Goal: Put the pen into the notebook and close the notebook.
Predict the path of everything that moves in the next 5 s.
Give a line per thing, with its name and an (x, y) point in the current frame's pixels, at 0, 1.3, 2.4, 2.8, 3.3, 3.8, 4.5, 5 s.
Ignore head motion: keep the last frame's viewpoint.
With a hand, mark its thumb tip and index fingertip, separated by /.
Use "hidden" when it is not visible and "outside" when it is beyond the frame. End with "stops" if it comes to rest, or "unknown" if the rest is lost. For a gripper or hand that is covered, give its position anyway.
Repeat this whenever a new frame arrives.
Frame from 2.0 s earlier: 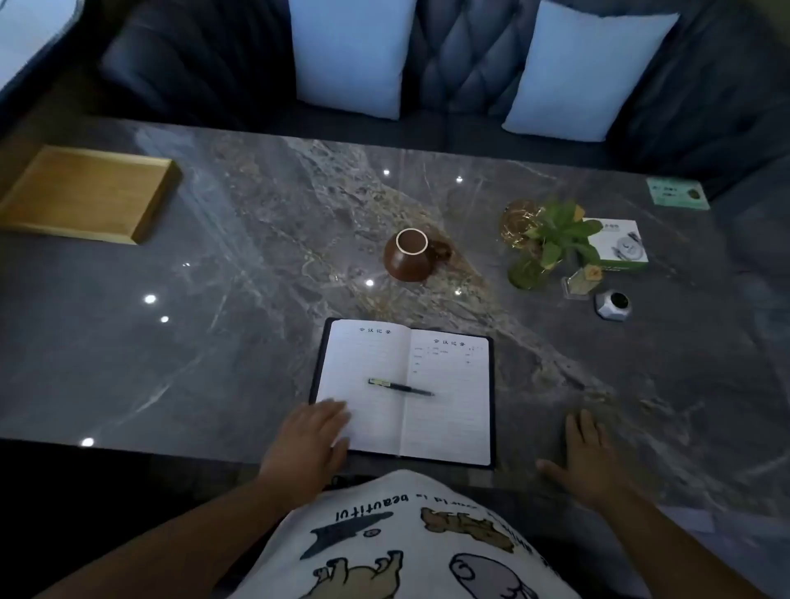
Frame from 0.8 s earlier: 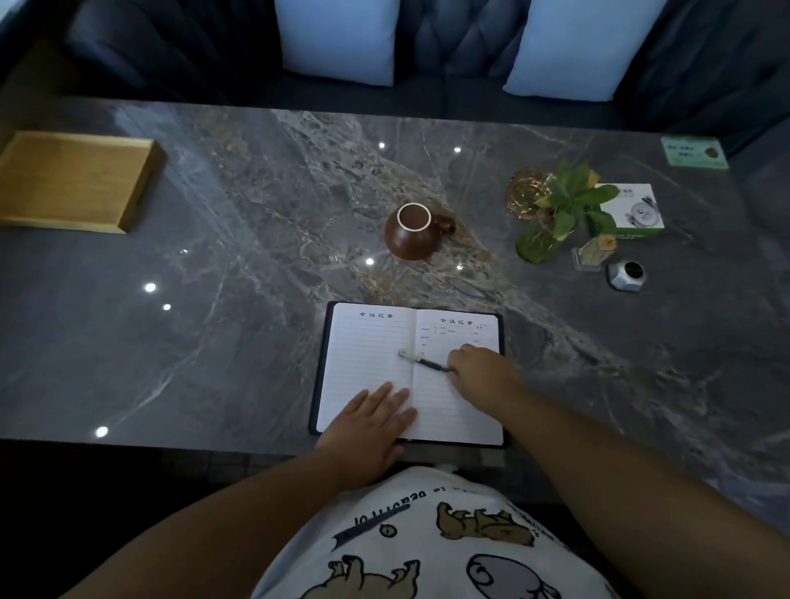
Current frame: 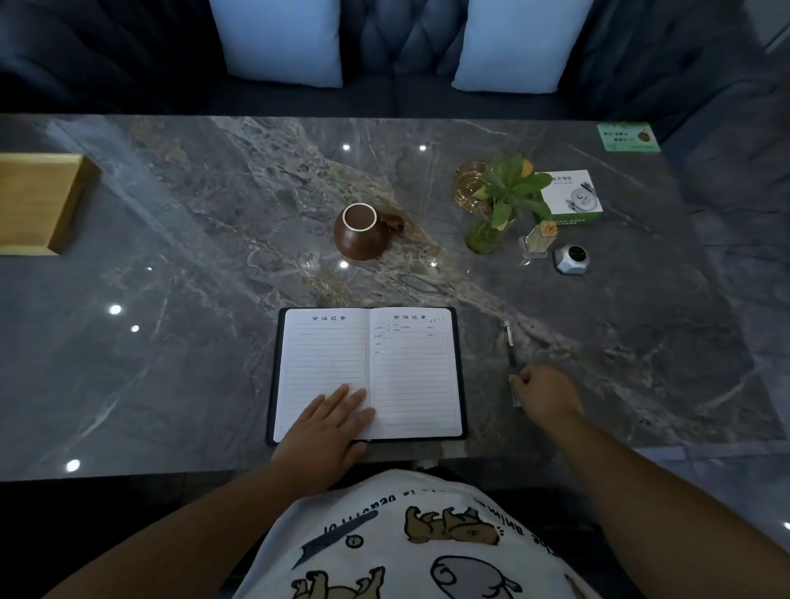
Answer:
black notebook with gold lettering: (368, 374) (349, 364) (378, 361) (385, 363) stops
left hand: (366, 440)/(369, 403) (276, 367)/(266, 368) (427, 389)/(396, 347) (392, 394)/(385, 356) (401, 393)/(388, 354) (423, 359)/(395, 358) (434, 361)/(401, 357) (390, 350)/(373, 363)
right hand: (513, 376)/(521, 391) (455, 403)/(452, 365) (458, 408)/(454, 366) (459, 410)/(453, 367) (512, 366)/(524, 366) (507, 363)/(519, 377) (507, 364)/(520, 375) (511, 365)/(527, 376)

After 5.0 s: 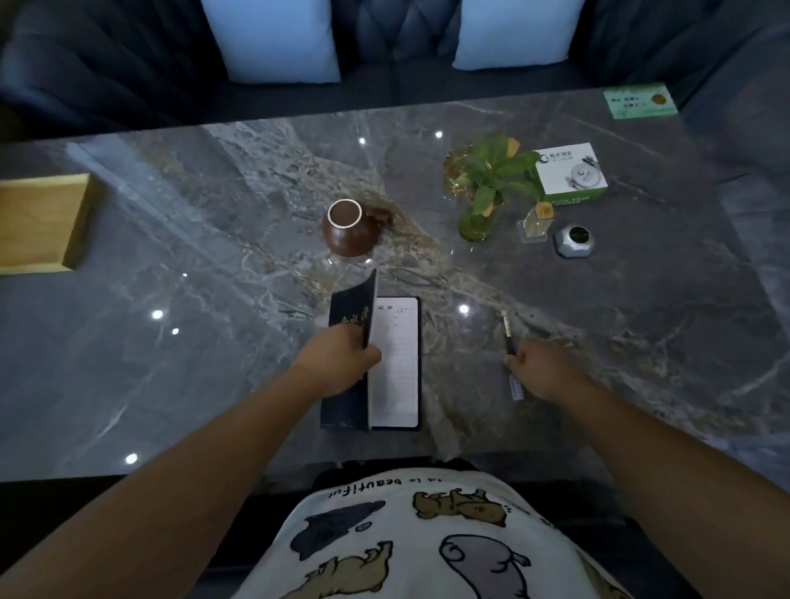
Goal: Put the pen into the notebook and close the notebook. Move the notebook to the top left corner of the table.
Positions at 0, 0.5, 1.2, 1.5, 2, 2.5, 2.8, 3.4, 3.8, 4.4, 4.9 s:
black pen: (510, 346) (481, 339) (340, 353) (333, 355) (335, 358) (335, 358) hidden hidden hidden hidden hidden
black notebook with gold lettering: (372, 358) (324, 362) (316, 366) (313, 365) (311, 366) (340, 359) (366, 355) (374, 356) (374, 358) (373, 359) (367, 359)
left hand: (373, 347)/(357, 361) (240, 360)/(251, 363) (237, 369)/(251, 374) (238, 369)/(248, 375) (238, 366)/(250, 371) (288, 344)/(296, 324) (355, 339)/(345, 317) (397, 372)/(381, 331) (396, 375)/(380, 334) (387, 402)/(373, 357) (373, 404)/(359, 359)
right hand: (507, 357)/(523, 368) (475, 348)/(490, 366) (330, 362)/(343, 382) (321, 360)/(339, 375) (350, 349)/(367, 370) (474, 369)/(491, 325) (471, 368)/(489, 323) (472, 368)/(489, 325) (466, 363)/(486, 322) (413, 375)/(406, 315) (408, 375)/(395, 316)

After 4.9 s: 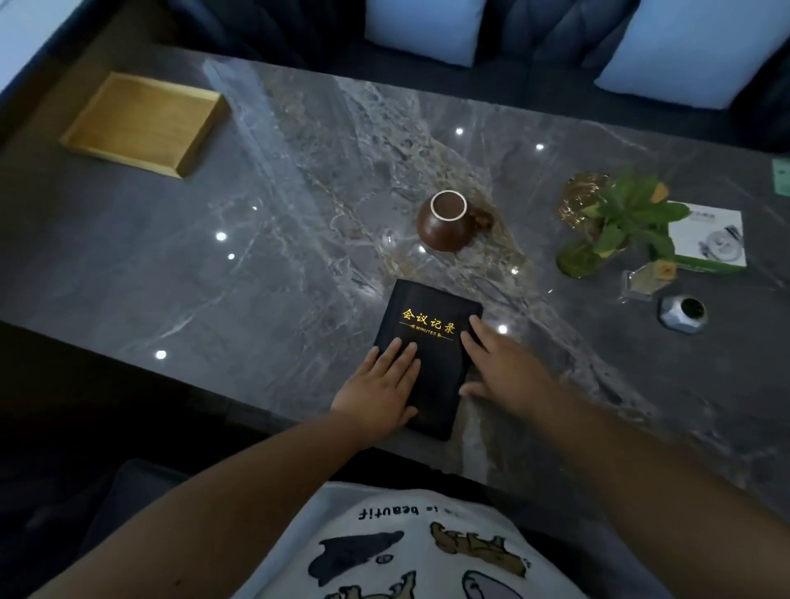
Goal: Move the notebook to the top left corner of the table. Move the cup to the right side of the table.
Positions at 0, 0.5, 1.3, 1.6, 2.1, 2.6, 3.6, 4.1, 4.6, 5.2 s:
black notebook with gold lettering: (423, 357) (363, 330) (245, 292) (211, 279) (180, 254) (143, 241) (114, 231) (95, 210) stops
left hand: (416, 403)/(416, 353) (324, 369)/(321, 328) (152, 314)/(149, 279) (107, 299)/(105, 265) (66, 269)/(64, 236) (29, 246)/(22, 219) (16, 242)/(3, 217) (69, 276)/(63, 244) (167, 275)/(171, 233) (320, 287)/(320, 241)
right hand: (459, 387)/(465, 324) (369, 354)/(383, 297) (197, 298)/(214, 250) (154, 284)/(171, 237) (114, 257)/(132, 213) (70, 240)/(88, 197) (60, 230)/(72, 188) (130, 262)/(159, 218) (233, 275)/(270, 233) (379, 300)/(413, 261)

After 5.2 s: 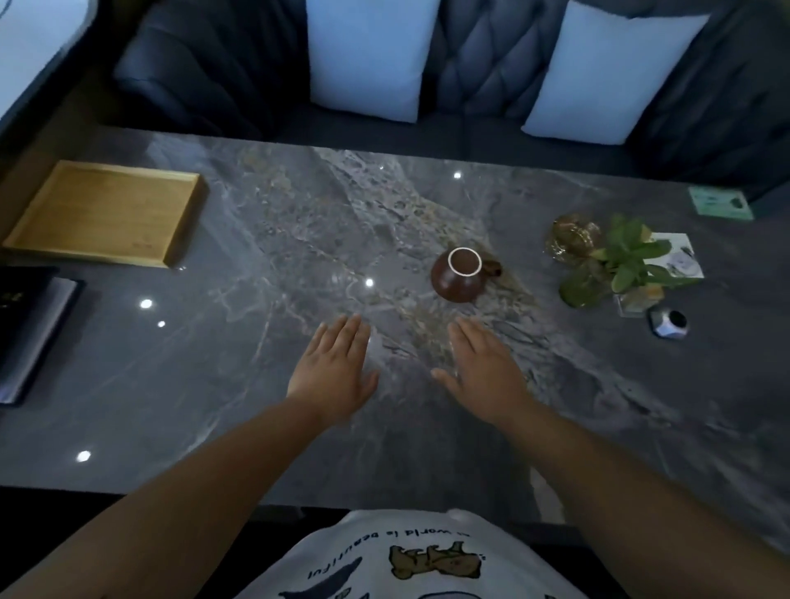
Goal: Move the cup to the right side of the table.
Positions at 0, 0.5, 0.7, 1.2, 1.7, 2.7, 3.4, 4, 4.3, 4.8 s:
brown cup with white inside: (460, 274) (460, 274) (460, 274) (462, 275) (460, 358) (456, 422) (461, 427) (475, 418) (469, 425) (465, 429)
left hand: (378, 365)/(364, 318) (439, 336)/(422, 297) (439, 305)/(421, 270) (455, 290)/(442, 253) (451, 382)/(435, 335) (425, 408)/(410, 407) (447, 394)/(431, 416) (455, 449)/(452, 392) (456, 457)/(446, 400) (449, 456)/(440, 402)
right hand: (434, 366)/(454, 321) (497, 338)/(511, 301) (490, 301)/(506, 264) (472, 293)/(478, 252) (471, 382)/(480, 332) (508, 411)/(507, 400) (482, 402)/(487, 420) (496, 457)/(486, 393) (493, 449)/(495, 393) (489, 451)/(490, 398)

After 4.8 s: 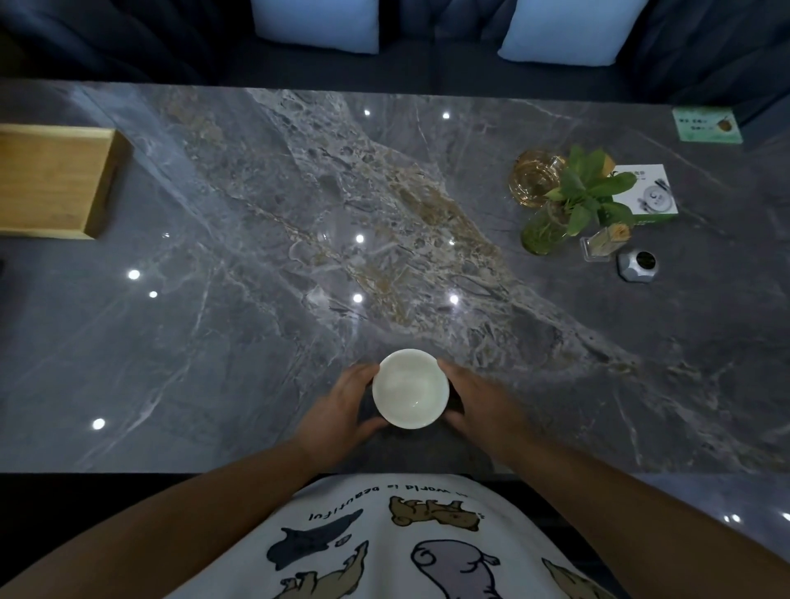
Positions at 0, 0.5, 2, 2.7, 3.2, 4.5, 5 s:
brown cup with white inside: (411, 389) (411, 389) (573, 394) (768, 411) outside outside outside
left hand: (391, 419)/(383, 364) (386, 422)/(388, 367) (546, 375)/(558, 388) (754, 400)/(766, 411) (784, 402)/(772, 406) (786, 405)/(767, 410) (688, 370)/(669, 355)
right hand: (436, 409)/(438, 356) (441, 412)/(447, 359) (625, 400)/(613, 396) outside outside outside outside

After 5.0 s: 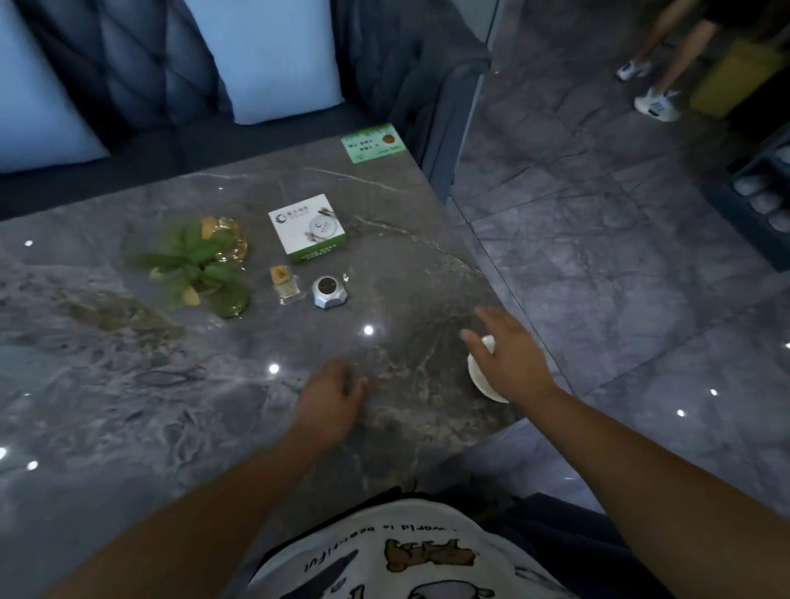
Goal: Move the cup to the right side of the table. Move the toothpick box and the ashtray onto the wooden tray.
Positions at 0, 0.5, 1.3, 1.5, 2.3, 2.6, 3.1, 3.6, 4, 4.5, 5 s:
clear toothpick box: (285, 283) (285, 283) (293, 284) (293, 284) (243, 354) (144, 407) outside outside outside outside outside
small silver faceted ashtray with black top: (328, 291) (328, 291) (329, 293) (331, 293) (315, 335) (244, 375) (13, 448) outside outside outside outside
left hand: (363, 381)/(353, 372) (282, 342)/(267, 314) (294, 294)/(278, 277) (297, 295)/(286, 287) (251, 368)/(243, 346) (155, 422)/(143, 396) outside outside outside outside outside
right hand: (465, 334)/(476, 312) (335, 336)/(353, 303) (332, 306)/(328, 268) (333, 308)/(330, 269) (317, 356)/(313, 312) (249, 400)/(240, 353) (9, 476)/(16, 417) outside outside outside outside

